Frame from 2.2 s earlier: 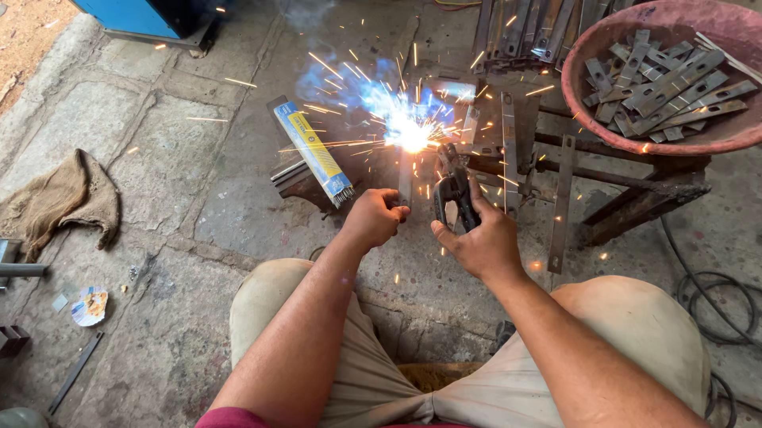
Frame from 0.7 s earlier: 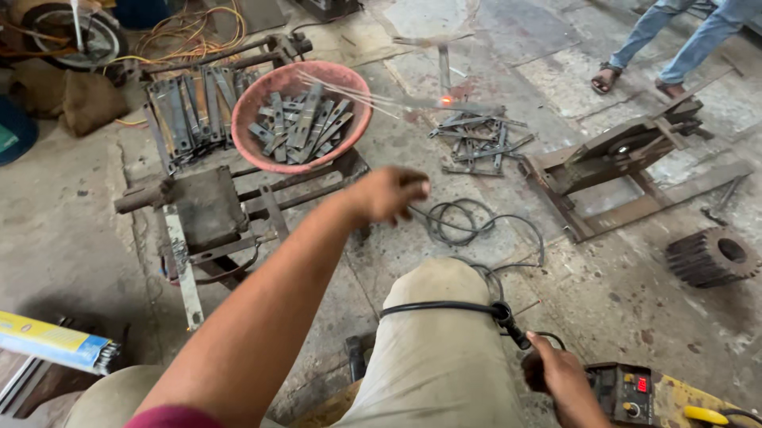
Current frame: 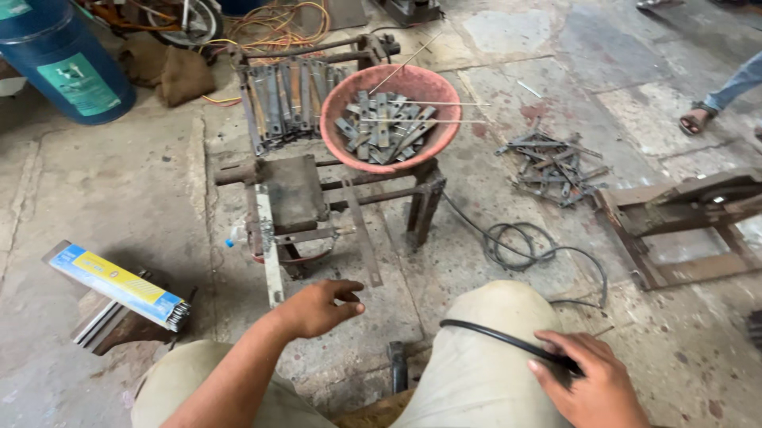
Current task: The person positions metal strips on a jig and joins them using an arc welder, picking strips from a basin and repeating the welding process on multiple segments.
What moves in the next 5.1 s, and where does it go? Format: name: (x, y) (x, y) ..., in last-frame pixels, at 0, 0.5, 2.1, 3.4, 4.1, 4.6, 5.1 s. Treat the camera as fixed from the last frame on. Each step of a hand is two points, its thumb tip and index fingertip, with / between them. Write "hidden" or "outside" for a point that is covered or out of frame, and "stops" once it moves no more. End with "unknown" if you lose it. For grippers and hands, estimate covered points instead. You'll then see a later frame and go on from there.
long rusty metal strip: hidden hidden (292, 87) (259, 230) (266, 234) (264, 238) (267, 253)
long grey metal strip: hidden hidden hidden (379, 204) (379, 232) (376, 237) (380, 231)
left hand: (361, 308)/(360, 285) (369, 331)/(371, 300) (359, 314)/(363, 299) (277, 266)/(262, 253) (282, 272)/(262, 253) (282, 268)/(259, 255) (266, 295)/(247, 307)
right hand: (534, 362)/(540, 333) (421, 234)/(422, 208) (310, 103)/(315, 106) (371, 249)/(368, 242) (376, 248)/(371, 235) (372, 250)/(368, 246) (378, 243)/(379, 238)

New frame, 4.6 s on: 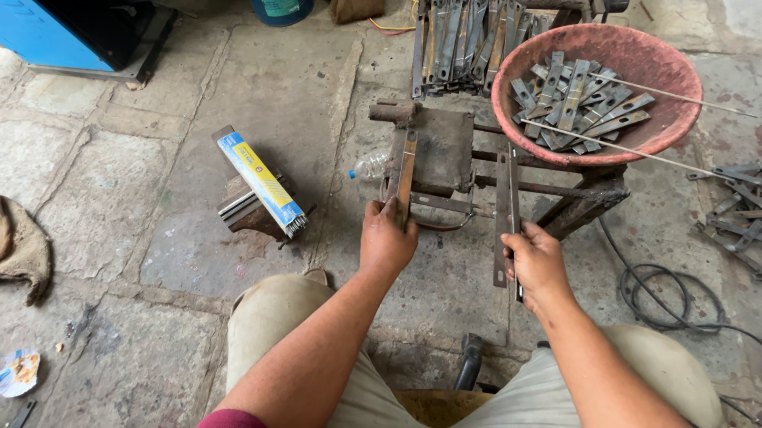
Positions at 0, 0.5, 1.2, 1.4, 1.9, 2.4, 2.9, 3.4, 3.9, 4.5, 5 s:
long rusty metal strip: (406, 184) (405, 200) stops
long grey metal strip: (516, 224) (520, 219) (501, 219) (499, 218) (500, 217) (501, 218) (502, 218) (500, 225) stops
short grey slotted metal strip: hidden hidden hidden hidden hidden hidden hidden hidden (622, 102) (617, 83) (514, 254)
left hand: (410, 219)/(392, 198) (390, 238)/(368, 241) (386, 225)/(369, 225) (388, 224)/(372, 224) (391, 223)/(375, 223) (390, 222)/(375, 224) (391, 222)/(376, 223) (396, 209)/(384, 208) (404, 194)/(396, 195) (418, 199)/(409, 181) (503, 270)/(511, 236)
right hand: (504, 235)/(501, 229) (511, 230)/(513, 225) (488, 237)/(506, 223) (487, 237)/(505, 222) (488, 238)/(504, 220) (489, 238)/(504, 221) (489, 238)/(505, 220) (545, 203)/(560, 193) (581, 124)/(599, 112) (607, 87)/(628, 60) (567, 239)/(579, 221)

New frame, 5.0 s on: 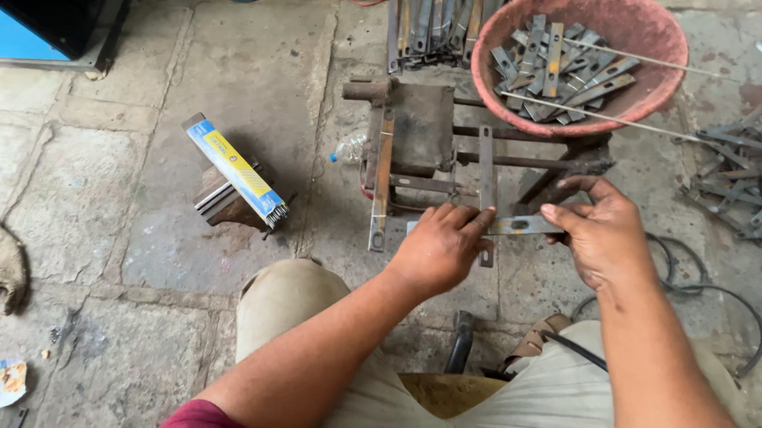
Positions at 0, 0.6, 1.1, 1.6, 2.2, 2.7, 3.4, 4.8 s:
short grey slotted metal strip: (494, 226) (427, 193) (427, 194) (423, 196) (423, 188) (424, 189) (428, 189) (434, 184)
left hand: (484, 243)/(489, 208) (423, 201)/(434, 186) (426, 202)/(433, 187) (423, 203)/(432, 189) (387, 197)/(407, 144) (379, 188)/(410, 145) (425, 216)/(438, 179) (435, 217)/(438, 194)
right hand: (545, 206)/(555, 187) (542, 181)/(548, 172) (537, 178)/(540, 170) (532, 180)/(535, 170) (471, 199)/(479, 155) (459, 209)/(454, 162) (458, 207)/(455, 161) (678, 399)/(689, 405)

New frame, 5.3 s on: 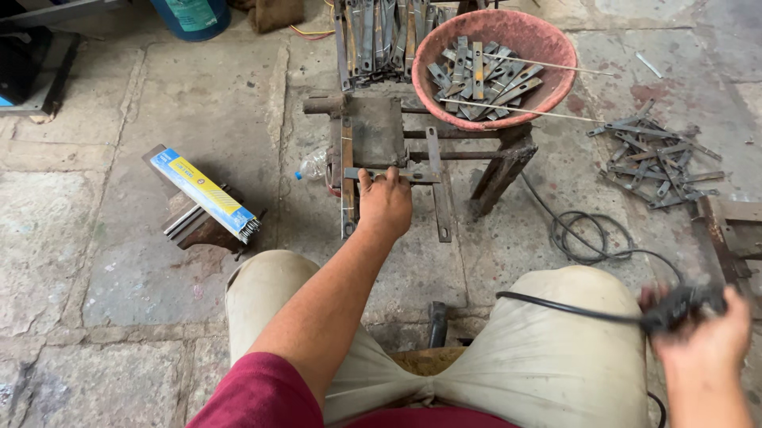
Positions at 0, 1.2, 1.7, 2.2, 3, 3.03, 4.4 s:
black electrode holder with cable: (687, 307) (487, 214) (487, 214) (486, 216) (484, 216) (482, 216) (341, 209)
left hand: (397, 200)/(397, 190) (399, 207)/(402, 190) (401, 204)/(403, 182) (409, 214)/(404, 187) (400, 217)/(402, 203) (399, 219)/(400, 211) (417, 228)/(418, 195)
right hand: (728, 293)/(681, 289) (474, 221)/(493, 204) (477, 221)/(488, 211) (474, 225)/(484, 215) (471, 226)/(482, 218) (471, 226)/(481, 219) (353, 245)/(341, 212)

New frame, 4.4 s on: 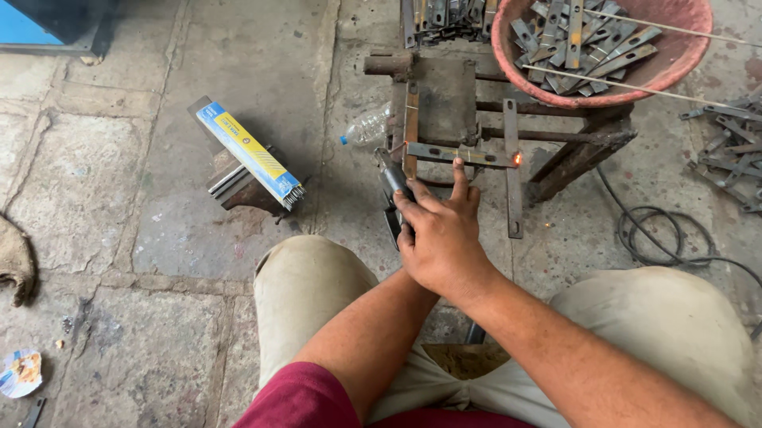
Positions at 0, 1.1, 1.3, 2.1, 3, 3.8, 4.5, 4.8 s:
black electrode holder with cable: (395, 190) (408, 193) (404, 191) (406, 183) (645, 158) (528, 163) (473, 169) (475, 167)
long rusty metal strip: (411, 143) (411, 143) (411, 143) (411, 143) (418, 163) (436, 150) (443, 151) (446, 151)
long grey metal strip: (513, 168) (513, 168) (513, 168) (513, 168) (513, 175) (378, 82) (390, 83) (395, 84)
short grey slotted metal strip: (462, 156) (471, 155) (469, 153) (467, 151) (466, 166) (414, 111) (418, 104) (420, 101)
left hand: (473, 218)/(478, 181) (468, 222)/(471, 192) (469, 222)/(471, 193) (471, 220)/(472, 197) (517, 230)/(510, 221) (374, 127)/(383, 133) (398, 128)/(409, 123) (397, 127)/(411, 122)
right hand: (407, 234)/(399, 196) (412, 221)/(407, 190) (409, 216)/(404, 187) (413, 204)/(413, 184) (667, 148)/(638, 154) (503, 201)/(545, 144) (456, 208)/(494, 152) (458, 210)/(494, 153)

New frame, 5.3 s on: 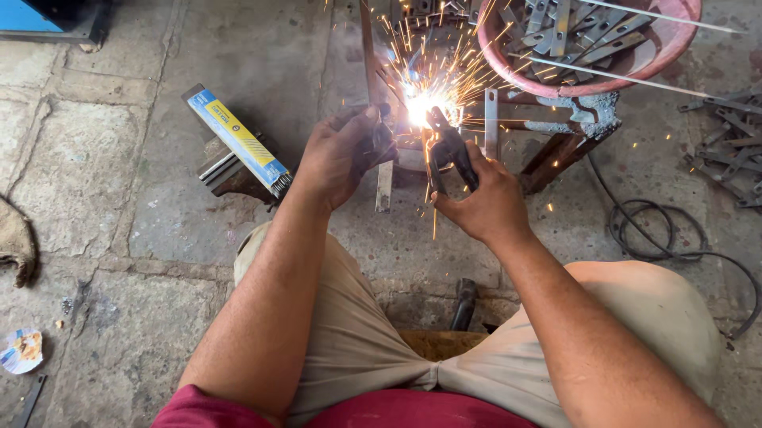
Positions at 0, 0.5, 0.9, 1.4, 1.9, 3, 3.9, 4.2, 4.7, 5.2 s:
black electrode holder with cable: (450, 152) (451, 155) (465, 137) (361, 165) (354, 163) (353, 161) (475, 137) (727, 298) outside outside
long rusty metal strip: (426, 137) (430, 140) (419, 139) (414, 126) (408, 123) (408, 120) (410, 120) (553, 102) outside hidden
long grey metal strip: (369, 71) (369, 75) (331, 92) (319, 147) (318, 153) (320, 150) (318, 140) (324, 120) outside hidden
short grey slotted metal strip: (392, 88) (394, 90) (371, 104) (369, 130) (367, 127) (366, 125) (367, 124) (362, 121) outside hidden
left hand: (369, 111)/(383, 108) (370, 114)/(385, 111) (332, 138)/(347, 139) (324, 190)/(314, 181) (326, 187)/(319, 180) (329, 185)/(318, 176) (326, 176)/(323, 184) (307, 160)/(311, 167) outside (510, 288)/(510, 260)
right hand: (434, 196)/(470, 138) (435, 198)/(468, 142) (439, 170)/(456, 140) (347, 201)/(373, 154) (339, 199)/(362, 144) (341, 199)/(356, 144) (479, 130)/(472, 145) (755, 299)/(707, 289) outside outside/(731, 405)

